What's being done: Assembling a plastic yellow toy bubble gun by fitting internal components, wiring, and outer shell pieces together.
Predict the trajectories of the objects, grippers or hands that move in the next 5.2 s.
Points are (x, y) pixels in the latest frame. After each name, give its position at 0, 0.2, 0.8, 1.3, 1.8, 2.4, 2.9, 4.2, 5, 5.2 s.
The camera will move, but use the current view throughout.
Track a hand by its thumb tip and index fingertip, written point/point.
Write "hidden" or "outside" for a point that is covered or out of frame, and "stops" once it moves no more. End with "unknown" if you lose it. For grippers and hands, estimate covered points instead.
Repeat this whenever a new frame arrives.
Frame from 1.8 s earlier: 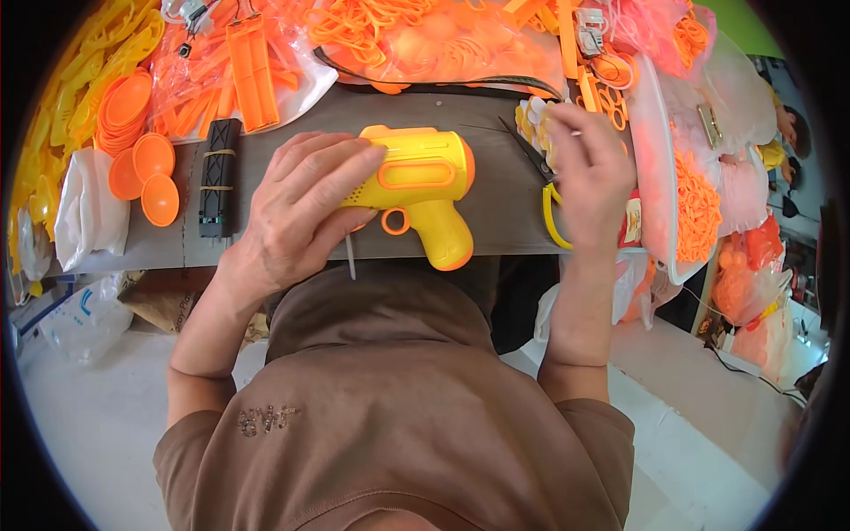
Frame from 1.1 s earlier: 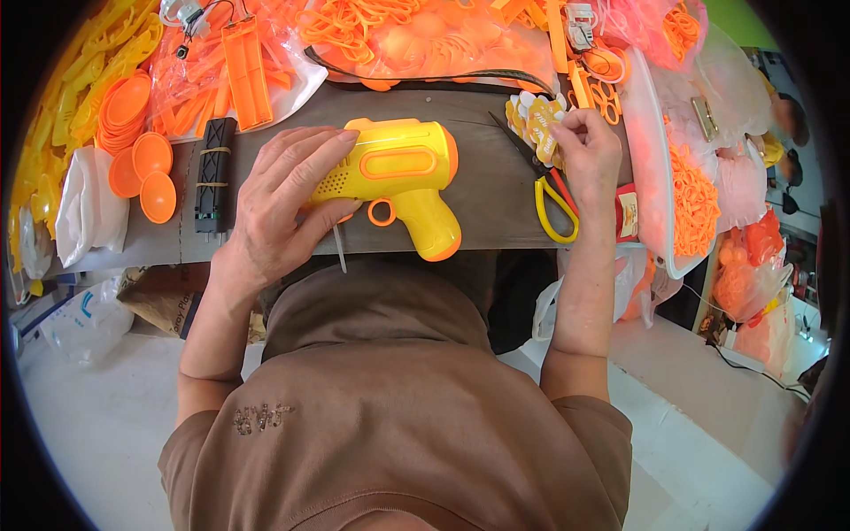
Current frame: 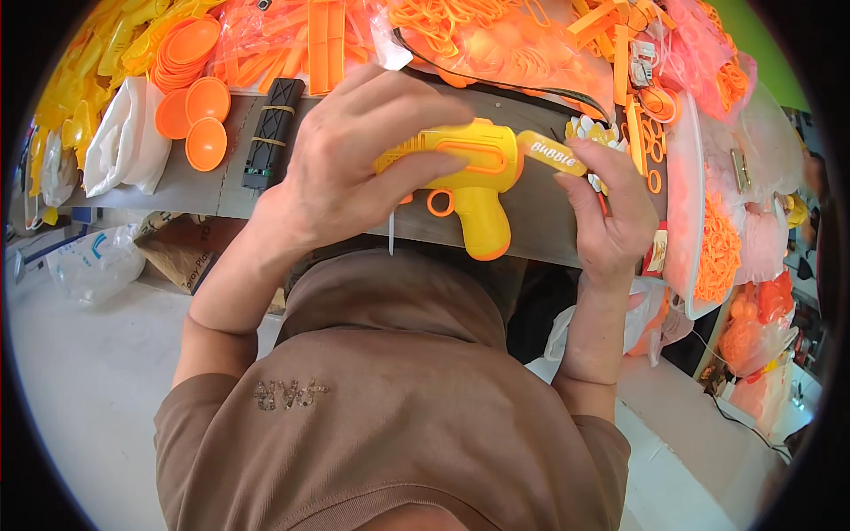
assembled yellow bubble gun: (462, 170) (459, 165) (456, 167) (455, 167) (460, 178) (278, 279) (258, 227) hidden hidden hidden
yellow Bubble sticker: (551, 153) (536, 168) (472, 158) (470, 161) (478, 173) (263, 277) hidden hidden hidden hidden
yellow gun shell half: hidden hidden hidden hidden hidden hidden hidden outside (459, 195) (455, 160)
left hand: (445, 155)/(463, 109) (409, 190)/(439, 156) (403, 191)/(450, 158) (402, 195)/(451, 163) (428, 202)/(446, 115) (269, 308)/(267, 256) (229, 243)/(218, 235) outside (390, 220)/(396, 209) (379, 142)/(410, 132)
right hand: (557, 180)/(571, 152) (544, 183)/(559, 154) (488, 173)/(496, 131) (507, 156)/(499, 139) (513, 170)/(516, 126) (326, 309)/(301, 248) (401, 272)/(383, 231) (416, 11)/outside (506, 236)/(508, 194) (472, 220)/(471, 176)

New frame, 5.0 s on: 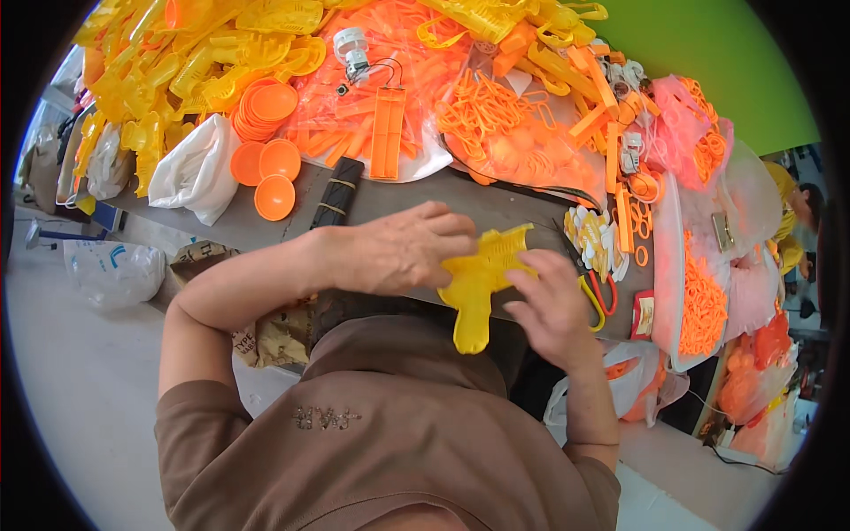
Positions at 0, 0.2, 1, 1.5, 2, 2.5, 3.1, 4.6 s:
yellow gun shell half: (481, 272) (478, 244) (481, 231) stops
white motor pump assembly with tube: (352, 53) (352, 53) (359, 33) (413, 11) outside outside (608, 11) (577, 19)
orange battery compartment: (386, 133) (386, 133) (386, 133) (419, 124) (506, 117) (537, 90) (536, 115) (550, 111)
left hand: (429, 285)/(434, 278) (424, 224)/(448, 219) (376, 33)/(362, 36) (451, 12)/outside outside outside (597, 12)/outside (567, 24)/(552, 13)
right hand: (515, 306)/(520, 271) (488, 293)/(491, 257) (372, 76)/(376, 49) (447, 84)/(454, 80) (546, 34)/(519, 38) (571, 56)/(553, 54) (553, 56)/(591, 45) (494, 156)/(484, 154)

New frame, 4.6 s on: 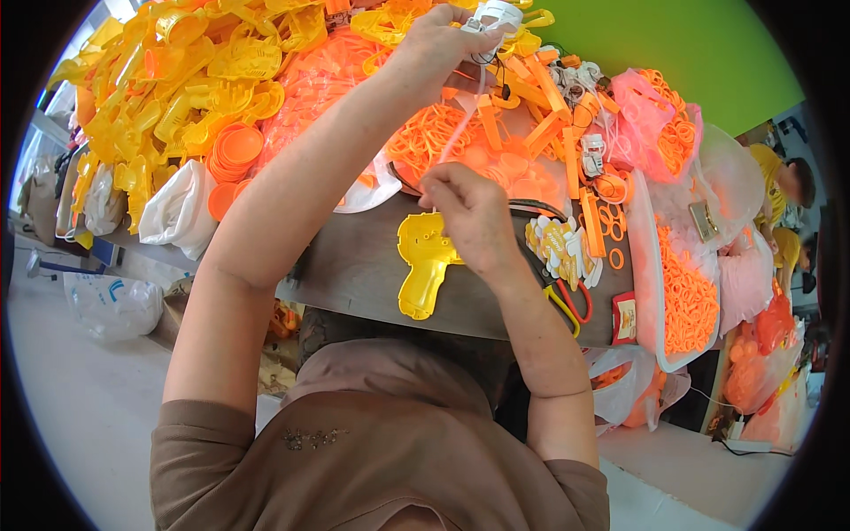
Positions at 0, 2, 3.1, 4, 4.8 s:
white motor pump assembly with tube: (491, 27) (461, 212) (489, 240) stops
orange battery compartment: (489, 123) (458, 158) (458, 158) (458, 158) (419, 213)
left hand: (488, 34)/(476, 25) (463, 237)/(438, 212) (474, 249)/(483, 217) (445, 281)/(461, 266) (408, 216)/(424, 195)
right hand: (430, 177)/(423, 177) (473, 250)/(479, 256) (474, 280)/(473, 255) (515, 239)/(514, 216) (516, 244)/(511, 222)

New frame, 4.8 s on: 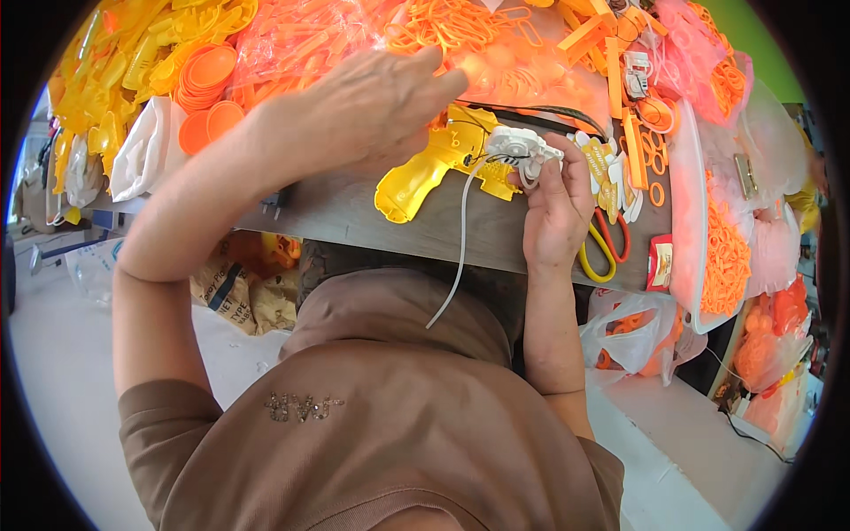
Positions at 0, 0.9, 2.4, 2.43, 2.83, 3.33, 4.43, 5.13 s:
white motor pump assembly with tube: (523, 151) (490, 152) (475, 149) (474, 150) (475, 149) (470, 151) (469, 145) (454, 141)
orange battery compartment: (433, 117) (402, 136) (392, 158) (392, 159) (374, 178) (383, 183) (380, 197) (363, 220)
left hand: (419, 120)/(440, 94) (425, 150)/(413, 105) (402, 169)/(403, 141) (401, 168)/(404, 142) (404, 151)/(402, 130) (404, 153)/(402, 126) (441, 140)/(434, 120) (417, 170)/(425, 159)
right hand: (555, 161)/(548, 135) (510, 159)/(515, 137) (493, 153)/(501, 132) (492, 154)/(500, 133) (493, 156)/(500, 132) (488, 156)/(493, 133) (472, 134)/(466, 117) (454, 137)/(453, 115)

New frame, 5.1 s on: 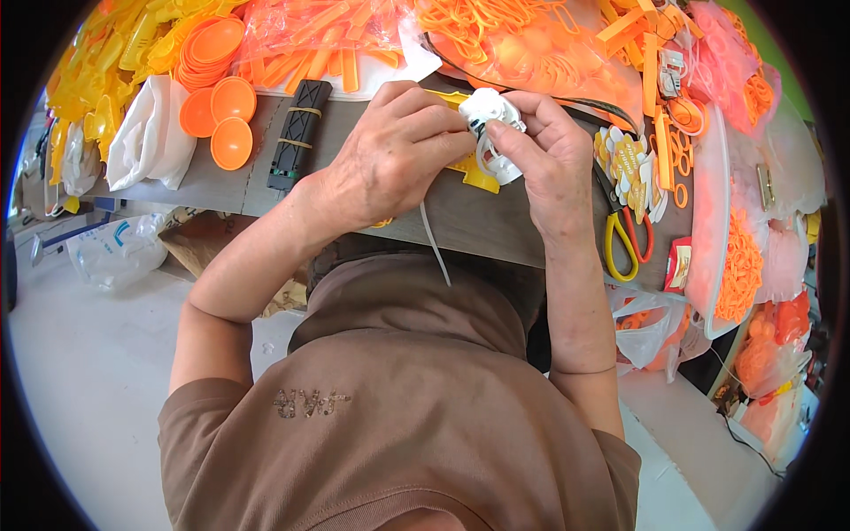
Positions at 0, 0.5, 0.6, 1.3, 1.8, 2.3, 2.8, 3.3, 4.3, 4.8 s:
yellow gun shell half: (462, 159) (462, 159) (462, 159) (458, 159) (463, 137) (466, 142) (455, 124) (455, 126) (481, 151) (459, 146)
white motor pump assembly with tube: (491, 130) (486, 165) (481, 154) (482, 123) (475, 75) (485, 85) (480, 65) (477, 71) (530, 132) (498, 120)
orange battery compartment: (390, 211) (377, 228) (377, 228) (397, 197) (413, 182) (412, 191) (407, 173) (407, 179) (423, 187) (429, 183)
left hand: (449, 158)/(460, 148) (450, 157)/(491, 129) (443, 153)/(483, 118) (432, 118)/(474, 75) (449, 113)/(467, 49) (458, 131)/(490, 61) (457, 111)/(492, 49) (459, 110)/(493, 52) (502, 142)/(532, 93) (449, 152)/(466, 106)
right hand: (491, 125)/(490, 101) (473, 147)/(482, 100) (499, 144)/(506, 94) (492, 181)/(502, 82) (491, 162)/(539, 44) (503, 183)/(587, 80) (486, 129)/(531, 40) (480, 132)/(524, 39) (517, 177)/(552, 99) (514, 143)/(520, 121)

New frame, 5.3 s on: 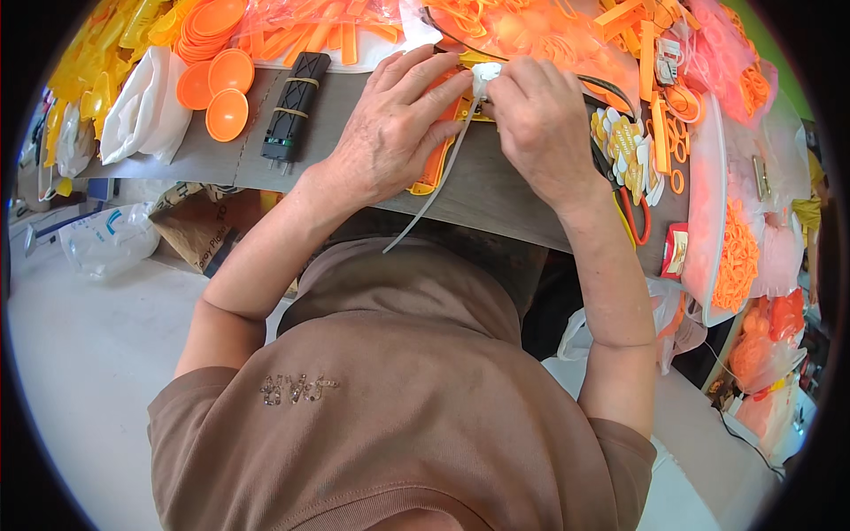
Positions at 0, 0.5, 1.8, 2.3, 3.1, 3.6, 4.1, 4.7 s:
yellow gun shell half: (454, 113) (471, 110) (457, 102) stops
white motor pump assembly with tube: (491, 80) (513, 89) stops
orange battery compartment: (433, 149) (440, 140) (435, 127) stops
scissors with yellow and red handles: (627, 202) (627, 202) (605, 201) (620, 191) (524, 330) (495, 314) stops
left hand: (451, 126)/(468, 79) (447, 112)/(468, 76) (440, 272)/(444, 247) (469, 248)/(481, 236) (466, 260)/(482, 234) (466, 258)/(486, 240) stops
right hand: (497, 100)/(502, 94) (425, 267)/(424, 245) (615, 234)/(626, 211) (612, 225)/(623, 181) (508, 339)/(513, 280) (468, 317)/(486, 270) (470, 317)/(487, 272) (477, 309)/(500, 272)

